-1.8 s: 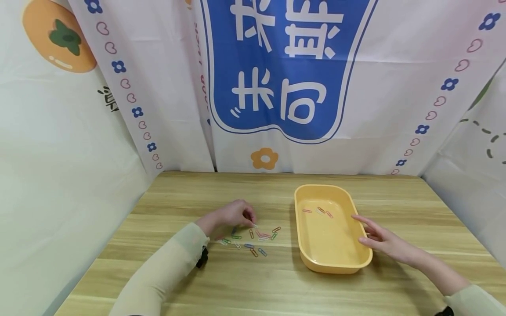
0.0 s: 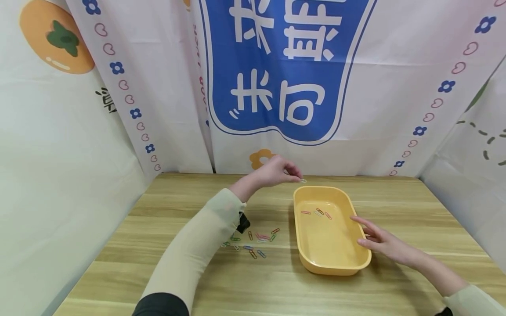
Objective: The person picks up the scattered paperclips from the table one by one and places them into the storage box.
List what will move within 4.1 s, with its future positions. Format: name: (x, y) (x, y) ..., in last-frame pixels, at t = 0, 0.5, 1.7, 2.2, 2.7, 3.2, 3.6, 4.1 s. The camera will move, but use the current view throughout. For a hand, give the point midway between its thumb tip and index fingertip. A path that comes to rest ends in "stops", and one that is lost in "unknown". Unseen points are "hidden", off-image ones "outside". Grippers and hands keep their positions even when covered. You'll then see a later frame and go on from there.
white paperclip: (304, 181) (314, 188) (317, 208) (313, 223) stops
left hand: (294, 181) (307, 188) (308, 206) (285, 204) (248, 212) (229, 228) stops

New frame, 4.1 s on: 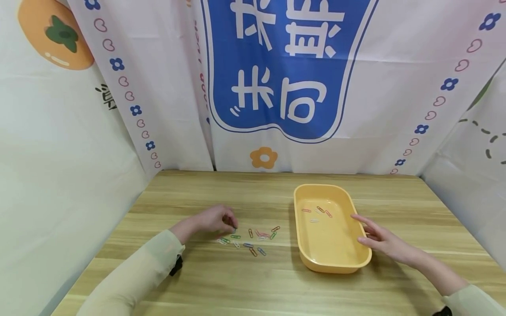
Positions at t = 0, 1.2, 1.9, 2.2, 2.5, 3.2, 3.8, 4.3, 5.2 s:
blue paperclip: (234, 230) (234, 229) (234, 229) (234, 230) (243, 221) (287, 195) (313, 205) (315, 207) (306, 223)
left hand: (229, 230) (225, 229) (226, 229) (227, 230) (237, 223) (279, 195) (304, 204) (306, 206) (273, 201)

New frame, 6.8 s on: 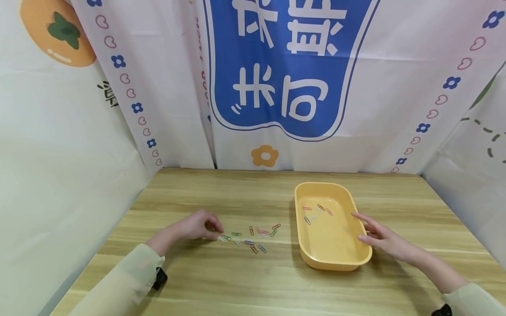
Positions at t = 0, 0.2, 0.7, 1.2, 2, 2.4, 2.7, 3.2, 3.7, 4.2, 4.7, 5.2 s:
pink paperclip: (220, 234) (220, 234) (220, 235) (218, 235) (219, 234) (222, 229) (238, 215) (281, 202) (306, 190) (321, 198) (320, 204) (312, 215)
left hand: (214, 236) (214, 235) (214, 235) (213, 235) (213, 235) (216, 228) (232, 214) (274, 202) (298, 190) (312, 198) (312, 201) (294, 195)

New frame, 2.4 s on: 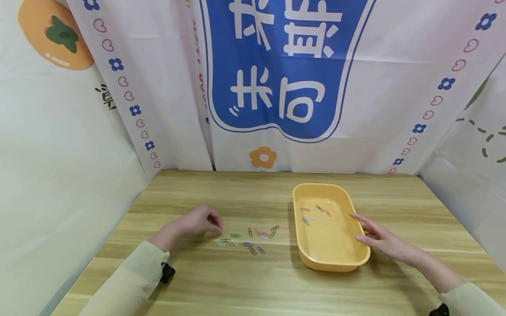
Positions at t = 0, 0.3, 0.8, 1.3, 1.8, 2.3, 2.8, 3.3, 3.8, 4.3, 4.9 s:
pink paperclip: (221, 231) (237, 217) (279, 203) (304, 191) (319, 199) (318, 205) (311, 216) stops
left hand: (215, 230) (230, 216) (272, 203) (296, 191) (310, 199) (310, 202) (292, 196) (262, 203) (244, 226) (244, 233) (243, 233)

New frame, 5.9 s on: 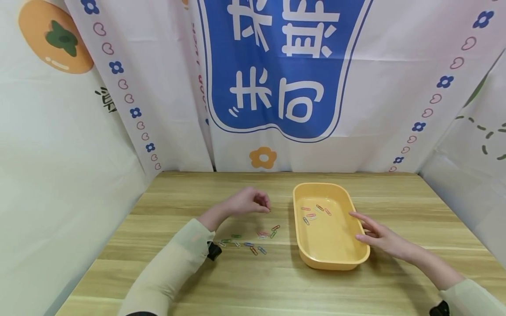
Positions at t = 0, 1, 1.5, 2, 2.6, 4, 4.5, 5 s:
red paperclip: (269, 211) (312, 189) (324, 198) (319, 207) (317, 211) stops
left hand: (262, 211) (303, 188) (315, 196) (314, 200) (286, 193) (251, 232) (250, 232) (249, 229)

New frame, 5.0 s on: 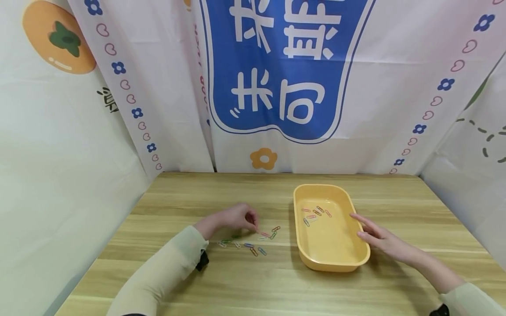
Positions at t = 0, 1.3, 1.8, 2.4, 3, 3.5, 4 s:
pink paperclip: (259, 231) (299, 188) (315, 195) (326, 204) (325, 218) stops
left hand: (250, 229) (290, 189) (306, 195) (318, 204) (309, 201) (280, 204) (260, 225)

